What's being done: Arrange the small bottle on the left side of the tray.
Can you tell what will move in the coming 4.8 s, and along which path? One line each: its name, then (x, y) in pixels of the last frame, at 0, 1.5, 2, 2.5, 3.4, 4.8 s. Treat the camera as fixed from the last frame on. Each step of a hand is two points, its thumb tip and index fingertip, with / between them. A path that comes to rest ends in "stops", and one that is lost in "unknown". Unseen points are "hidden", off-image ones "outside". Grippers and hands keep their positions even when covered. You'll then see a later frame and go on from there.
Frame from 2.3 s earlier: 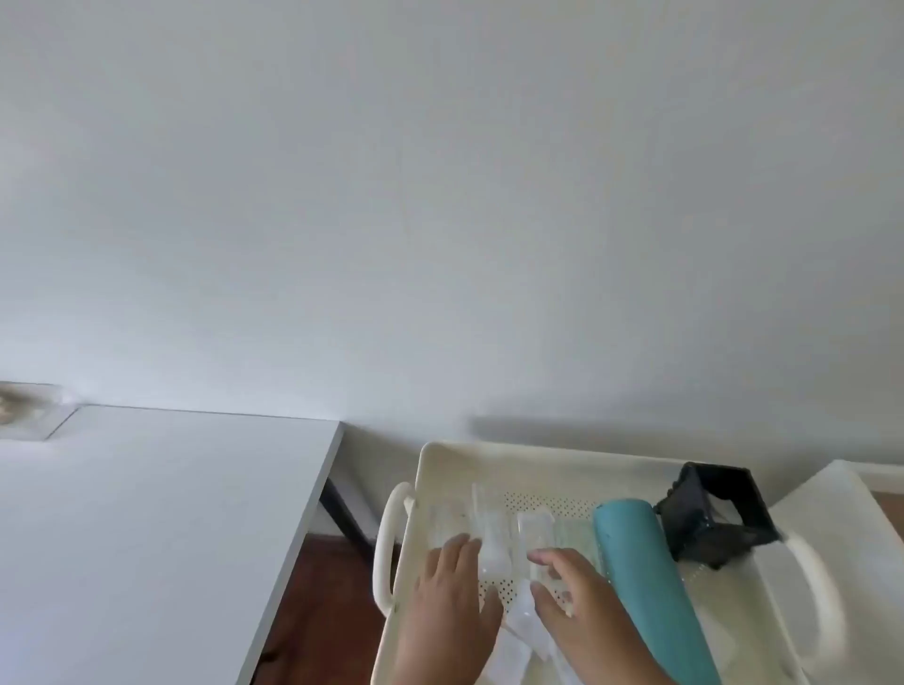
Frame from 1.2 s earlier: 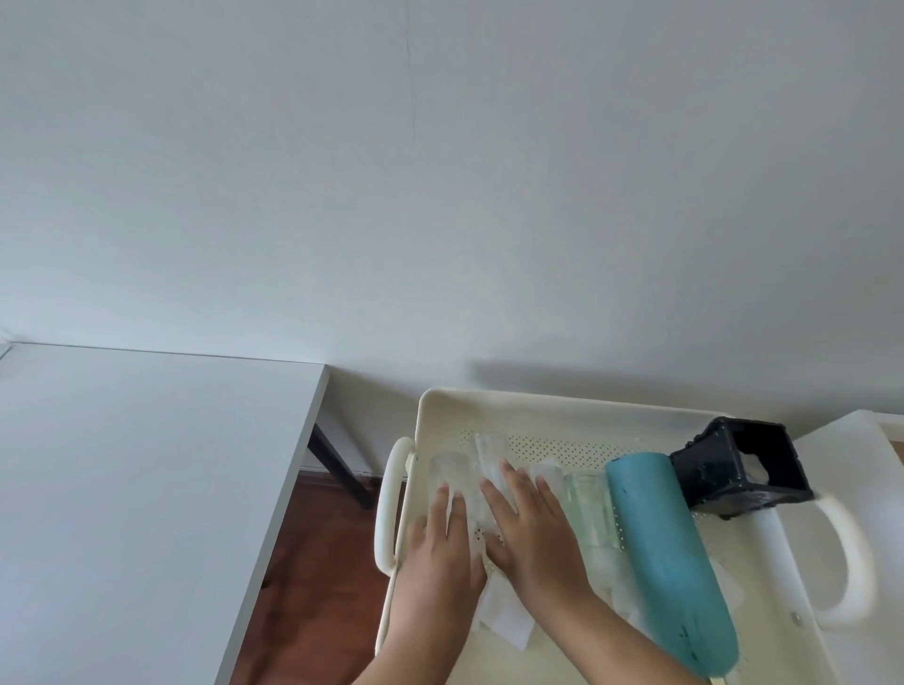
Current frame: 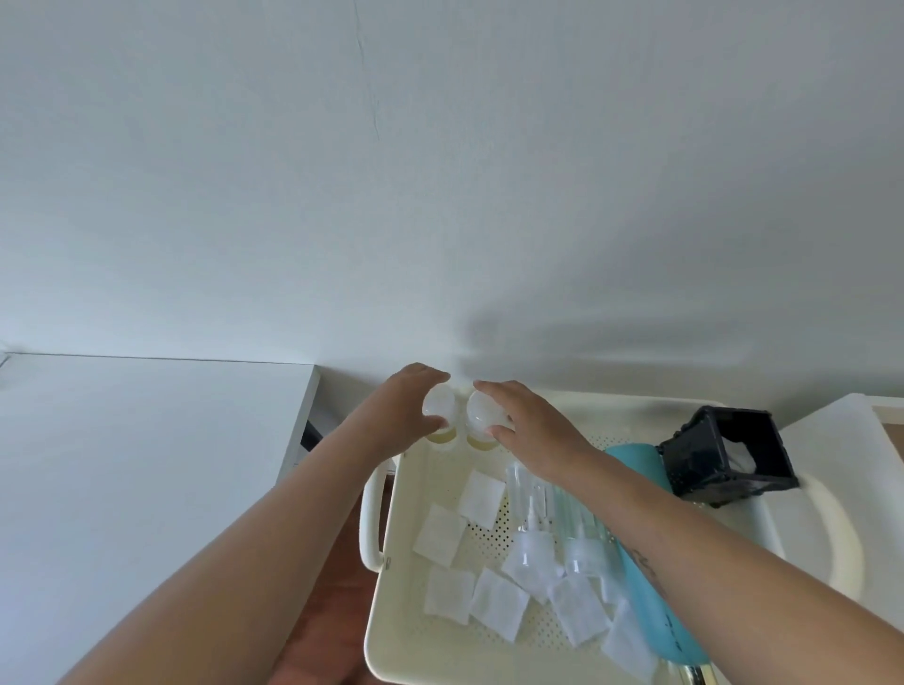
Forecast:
small clear bottle with yellow liquid: (531, 518) (531, 518) (546, 495) (552, 525) (544, 443) (536, 423)
small greenish clear bottle: (582, 531) (582, 531) (591, 506) (601, 520) (589, 445) (569, 425)
left hand: (444, 416)/(447, 370) (551, 561)/(546, 484) (550, 569)/(544, 497) (556, 556)/(558, 502) (540, 447)/(546, 397) (547, 429)/(552, 368)
right hand: (492, 424)/(476, 380) (575, 551)/(575, 508) (563, 588)/(563, 534) (582, 552)/(576, 518) (590, 444)/(578, 396) (586, 450)/(587, 399)

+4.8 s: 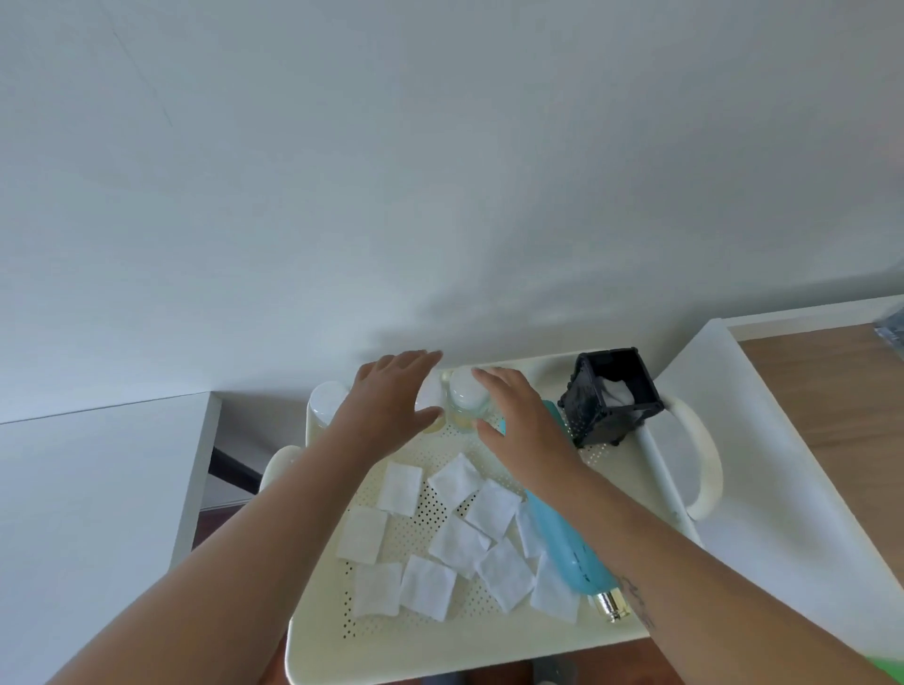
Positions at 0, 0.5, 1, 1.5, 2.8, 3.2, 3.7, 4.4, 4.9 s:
blue bottle with gold cap: (568, 525) (563, 490) (564, 492) (570, 481) (526, 389) (529, 381) (526, 377) stops
left hand: (442, 405)/(439, 346) (470, 432)/(473, 370) (474, 443)/(479, 379) (543, 503)/(570, 431) (465, 409)/(466, 362) (463, 412)/(464, 360) (460, 416)/(464, 361) (422, 451)/(420, 429) (400, 476)/(389, 449)
right hand: (479, 417)/(474, 368) (541, 538)/(566, 474) (555, 568)/(584, 489) (555, 529)/(595, 462) (520, 345)/(532, 324) (512, 369)/(539, 316) (515, 381)/(539, 311) (502, 448)/(510, 438) (454, 471)/(475, 457)

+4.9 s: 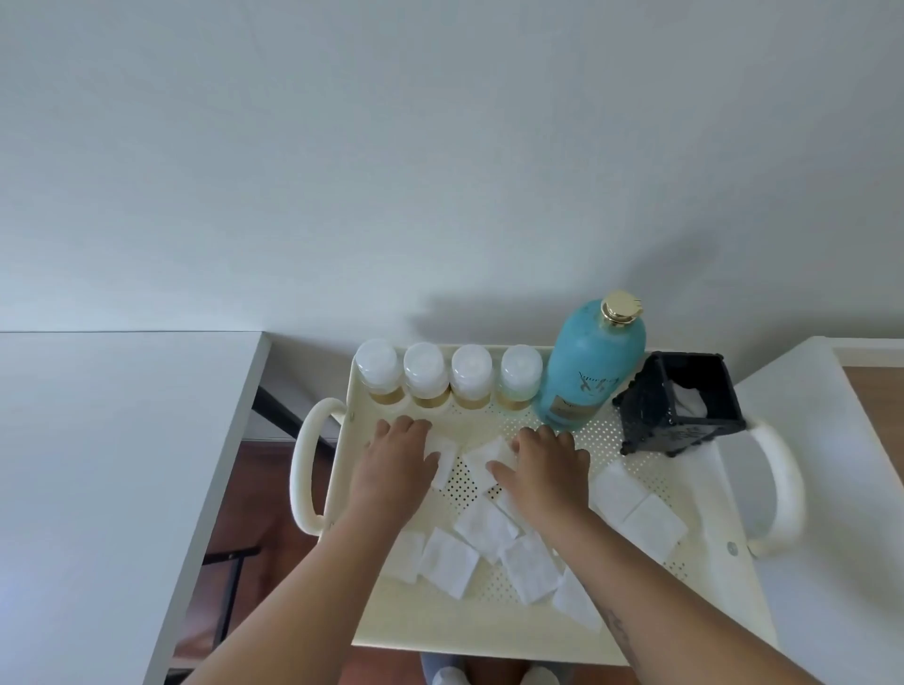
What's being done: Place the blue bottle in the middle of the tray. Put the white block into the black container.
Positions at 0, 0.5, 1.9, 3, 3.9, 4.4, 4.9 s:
white square cotton pad: (487, 462) (489, 464) (682, 402) (694, 398) hidden hidden hidden
white square cotton pad: (441, 460) (439, 449) (531, 444) (651, 448) (703, 386) (698, 390) (692, 394)
left hand: (436, 447)/(428, 418) (437, 442)/(432, 427) (519, 429)/(516, 432) (631, 434)/(628, 430) (576, 427)/(578, 425) (434, 465)/(426, 447) (394, 502)/(390, 468)
right hand: (491, 452)/(516, 442) (492, 457)/(506, 441) (691, 385)/(698, 373) (686, 406)/(691, 422) (719, 376)/(717, 383) (712, 397)/(707, 400) (685, 403)/(683, 426)

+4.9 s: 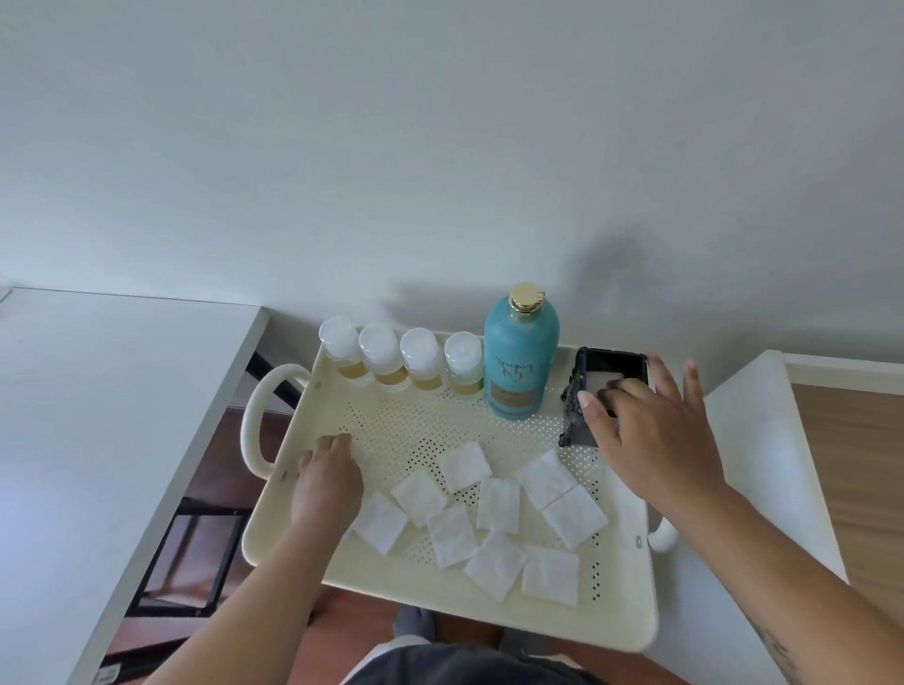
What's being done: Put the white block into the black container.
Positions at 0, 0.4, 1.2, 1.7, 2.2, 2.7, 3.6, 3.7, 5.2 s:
white square cotton pad: (350, 455) (372, 436) (541, 416) (622, 382) (616, 385) (612, 389) (616, 382) (616, 382) hidden
white square cotton pad: (465, 466) (465, 466) (465, 466) (465, 466) (472, 465) (473, 466) (562, 420) (562, 418) (606, 386)
left hand: (341, 463)/(345, 435) (376, 436)/(372, 441) (539, 423)/(535, 418) (466, 445)/(460, 426) (464, 456)/(461, 435) (462, 452)/(462, 442) (556, 423)/(551, 419) (555, 422)/(552, 418) (417, 481)/(410, 474)
right hand: (590, 394)/(604, 420) (595, 395)/(609, 412) (547, 423)/(550, 432) (636, 368)/(631, 377) (639, 391)/(634, 377) (593, 409)/(610, 422) (583, 416)/(586, 409) (584, 413)/(583, 409) (592, 396)/(609, 412)

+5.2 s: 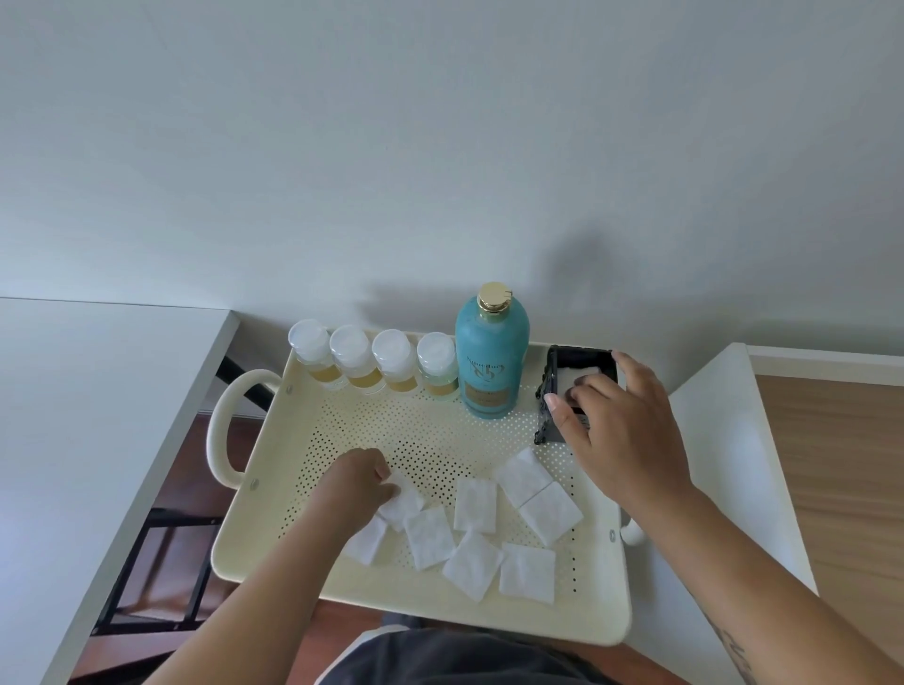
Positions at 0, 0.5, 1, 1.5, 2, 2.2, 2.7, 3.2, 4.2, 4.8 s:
white square cotton pad: (401, 500) (413, 456) (502, 425) (554, 396) (576, 382) (582, 382) (579, 381) (576, 381) hidden hidden
white square cotton pad: hidden hidden hidden hidden hidden hidden (324, 525) (327, 481) (565, 383) (578, 386)
left hand: (393, 484)/(386, 477) (409, 441)/(401, 441) (490, 413)/(488, 404) (476, 426)/(471, 410) (348, 483)/(341, 469) (329, 496)/(328, 474) (308, 513)/(318, 493) (331, 475)/(325, 478) (470, 425)/(462, 417) (359, 510)/(359, 490)
right hand: (562, 394)/(581, 409) (554, 397)/(577, 418) (512, 430)/(518, 405) (568, 389)/(569, 396) (589, 376)/(595, 383) (591, 382)/(603, 367) (569, 395)/(582, 410) (557, 398)/(578, 405) (571, 376)/(572, 383) (600, 374)/(608, 356)

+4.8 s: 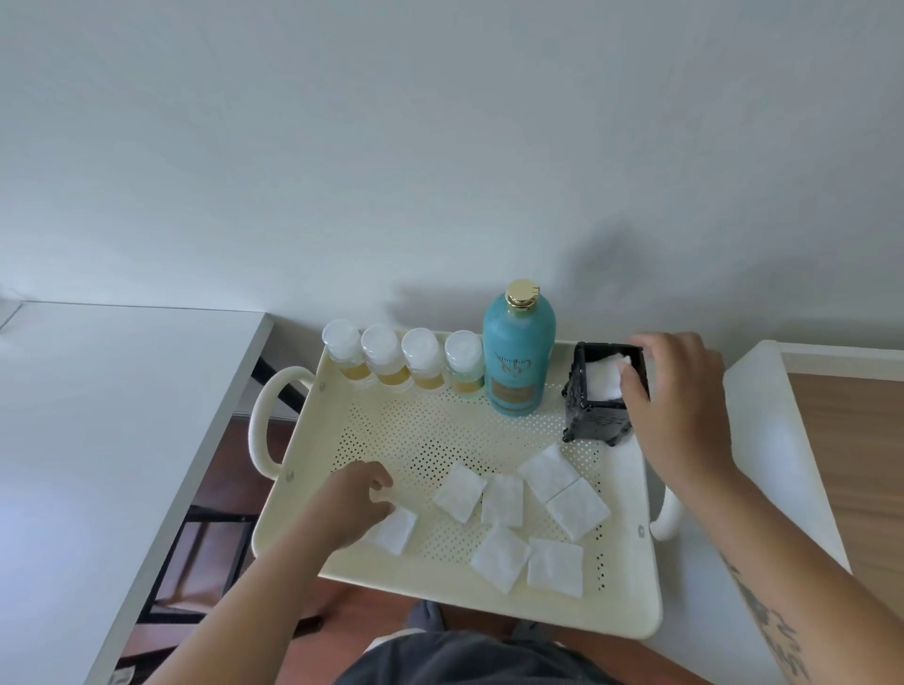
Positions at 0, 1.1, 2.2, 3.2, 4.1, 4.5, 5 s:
white square cotton pad: (391, 528) (446, 445) (616, 372) (609, 375) (610, 374) stops
white square cotton pad: (459, 491) (459, 491) (459, 491) (466, 496) (489, 405) (542, 421) (565, 422)
left hand: (389, 503)/(389, 483) (425, 435)/(435, 424) (478, 446)/(477, 438) (460, 481)/(463, 474) (480, 413)/(471, 413) (532, 417)/(522, 415) (529, 427)/(518, 404)
right hand: (627, 368)/(635, 351) (596, 392)/(614, 412) (637, 350)/(633, 357) (613, 391)/(609, 396) (601, 391)/(607, 387) (557, 411)/(560, 379) (580, 408)/(580, 414)

